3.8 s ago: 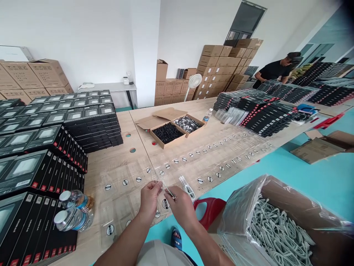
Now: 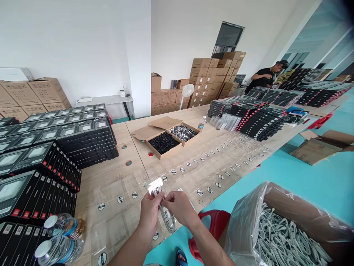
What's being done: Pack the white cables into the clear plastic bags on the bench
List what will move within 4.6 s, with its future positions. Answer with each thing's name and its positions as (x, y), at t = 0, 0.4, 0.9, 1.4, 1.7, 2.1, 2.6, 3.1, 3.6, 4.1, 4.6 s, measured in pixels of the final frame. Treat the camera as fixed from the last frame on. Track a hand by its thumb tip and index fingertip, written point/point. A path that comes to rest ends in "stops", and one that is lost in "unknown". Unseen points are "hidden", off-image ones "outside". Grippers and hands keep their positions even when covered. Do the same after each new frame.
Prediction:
white coiled cable: (166, 213) (159, 203) (163, 209) (164, 220) (160, 208) (159, 203) (160, 202) (163, 207) (167, 205) (166, 212) (166, 214)
clear plastic bag with sticker: (163, 205) (158, 201) (163, 208) (163, 216) (159, 205) (158, 201) (160, 202) (163, 206) (166, 203) (165, 209) (165, 212)
left hand: (164, 191)/(161, 191) (155, 184)/(153, 188) (159, 185)/(157, 188) (166, 194)/(164, 200) (159, 188)/(156, 193) (155, 185)/(154, 190) (155, 183)/(153, 187) (161, 186)/(159, 188) (166, 195)/(163, 188) (162, 190)/(161, 190) (164, 191)/(163, 194)
right hand: (163, 200)/(167, 207) (167, 209)/(167, 203) (170, 211)/(173, 209) (165, 211)/(165, 205) (165, 204)/(165, 195) (164, 198)/(166, 204) (164, 205)/(166, 192) (166, 215)/(168, 214) (165, 220)/(168, 212) (164, 228)/(169, 195) (165, 231)/(170, 196)

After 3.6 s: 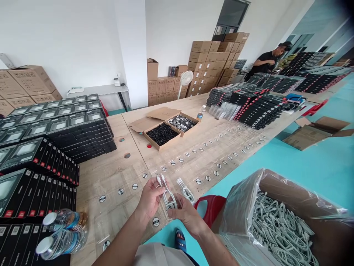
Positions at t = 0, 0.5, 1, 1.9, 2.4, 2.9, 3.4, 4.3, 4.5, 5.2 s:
white coiled cable: (168, 197) (167, 203) (167, 205) (186, 191) stops
clear plastic bag with sticker: (167, 195) (166, 201) (166, 203) (185, 190) stops
white coiled cable: hidden hidden hidden hidden hidden hidden outside outside outside (184, 210)
left hand: (166, 187)/(163, 180) (163, 182)/(162, 182) (165, 184)/(164, 186) (157, 193)/(155, 191) (164, 206)/(163, 206) (197, 222)/(193, 214) (233, 236)/(228, 232) outside outside (176, 207)/(178, 224)
right hand: (167, 211)/(169, 203) (166, 217)/(170, 186) (166, 220)/(170, 187) (189, 198)/(190, 183) (246, 203)/(243, 199) (259, 239)/(265, 246) outside outside (235, 253)/(212, 255) (187, 203)/(183, 198)

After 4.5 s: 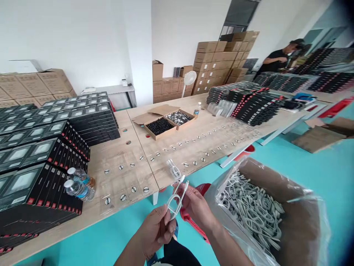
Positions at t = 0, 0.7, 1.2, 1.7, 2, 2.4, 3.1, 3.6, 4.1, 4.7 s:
white coiled cable: (176, 200) (163, 169) (145, 163) (156, 169) (151, 178) (156, 169) (152, 173) (149, 173) (148, 175) (146, 169)
clear plastic bag with sticker: (145, 186) (145, 186) (145, 186) (145, 186) (145, 186) (151, 172) (148, 172) (148, 172) (146, 171) (145, 169)
left hand: (167, 202)/(166, 222) (157, 167)/(157, 177) (143, 162)/(142, 173) (127, 174)/(131, 173) (133, 179)/(132, 178) (147, 163)/(143, 157) (147, 161)/(148, 163) (145, 163)/(144, 161) (143, 158)/(142, 164) (143, 156)/(141, 159)
right hand: (185, 182)/(174, 188) (165, 164)/(164, 162) (149, 152)/(150, 153) (152, 168)/(154, 169) (154, 182)/(153, 179) (157, 170)/(157, 171) (149, 165)/(150, 171) (146, 166)/(148, 171) (144, 169)/(144, 173) (148, 165)/(148, 168)

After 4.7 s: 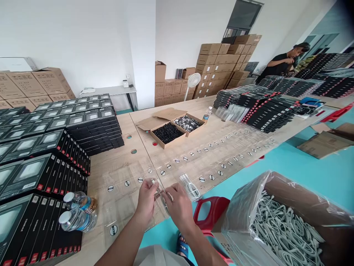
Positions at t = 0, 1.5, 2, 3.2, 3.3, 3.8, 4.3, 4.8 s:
white coiled cable: (163, 196) (164, 203) (164, 211) (168, 198) (170, 201) (185, 207) (176, 224) (173, 234)
clear plastic bag with sticker: (160, 194) (163, 202) (164, 208) (168, 195) (171, 199) (187, 203) (178, 221) (174, 231)
left hand: (160, 180)/(156, 181) (165, 183)/(161, 188) (168, 187)/(164, 192) (176, 204)/(170, 200) (178, 205)/(171, 201) (202, 213)/(195, 208) (182, 197)/(174, 189) (181, 209)/(177, 196)
right hand: (165, 191)/(164, 193) (169, 207)/(170, 209) (164, 201)/(165, 193) (189, 206)/(187, 202) (206, 213)/(201, 208) (219, 208)/(212, 195) (188, 206)/(185, 190) (181, 209)/(175, 200)

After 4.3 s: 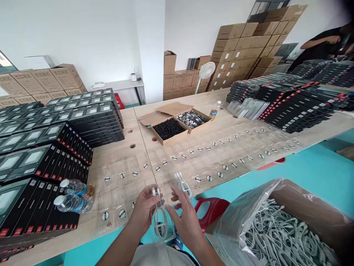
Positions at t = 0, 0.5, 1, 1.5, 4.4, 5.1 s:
white coiled cable: (160, 219) (155, 228) (161, 228) (164, 220) (168, 193) (168, 193)
clear plastic bag with sticker: (160, 216) (155, 225) (162, 222) (165, 215) (168, 193) (168, 193)
left hand: (160, 194)/(157, 186) (158, 206)/(160, 193) (168, 224)/(165, 211) (167, 213)/(166, 202) unknown
right hand: (167, 204)/(169, 188) (160, 206)/(155, 197) (167, 208)/(167, 213) (172, 203)/(177, 215) outside (267, 250)/(256, 235)

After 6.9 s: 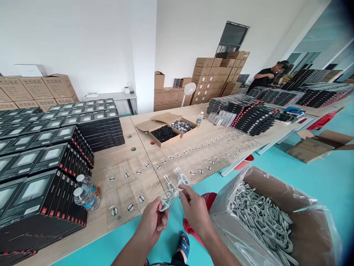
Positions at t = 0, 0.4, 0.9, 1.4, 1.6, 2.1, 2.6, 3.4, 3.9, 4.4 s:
white coiled cable: (168, 199) (171, 207) (167, 198) (148, 190) (149, 186) (157, 169) (154, 178) (152, 175) (153, 175) (150, 173)
clear plastic bag with sticker: (141, 196) (141, 196) (141, 196) (141, 196) (141, 196) (147, 175) stops
left hand: (161, 194)/(160, 207) (170, 206)/(168, 220) (155, 209)/(156, 213) (135, 191)/(124, 190) (138, 178)/(129, 174) (145, 167)/(145, 163) (147, 165)/(148, 166) (148, 163)/(146, 169) stops
right hand: (177, 192)/(174, 190) (176, 192)/(175, 196) (161, 193)/(160, 197) (152, 193)/(149, 192) (152, 189)/(150, 189) (155, 168)/(157, 174) (150, 169)/(150, 177) (149, 173)/(150, 179) (150, 173)/(149, 177) (150, 176)/(151, 180)

